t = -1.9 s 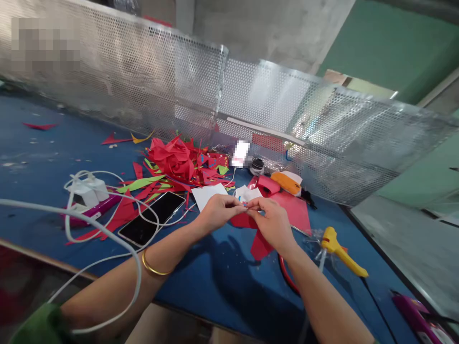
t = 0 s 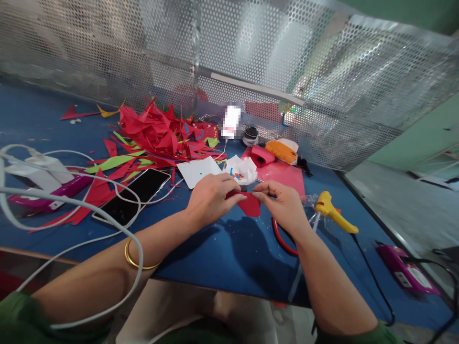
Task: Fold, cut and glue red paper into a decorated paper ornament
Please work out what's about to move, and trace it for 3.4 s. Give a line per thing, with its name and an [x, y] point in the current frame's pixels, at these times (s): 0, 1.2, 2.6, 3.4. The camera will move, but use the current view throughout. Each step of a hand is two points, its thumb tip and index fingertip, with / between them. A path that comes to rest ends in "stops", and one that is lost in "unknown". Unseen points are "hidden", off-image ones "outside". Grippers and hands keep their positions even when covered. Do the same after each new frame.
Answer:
red paper cutout: [248, 203] [239, 207] [243, 213] [244, 217]
left hand: [243, 194]/[239, 195] [234, 203]/[237, 211] [232, 214]/[237, 224] [231, 216]/[236, 225]
right hand: [254, 193]/[253, 193] [243, 171]/[232, 174] [247, 176]/[238, 177] [247, 171]/[240, 170]

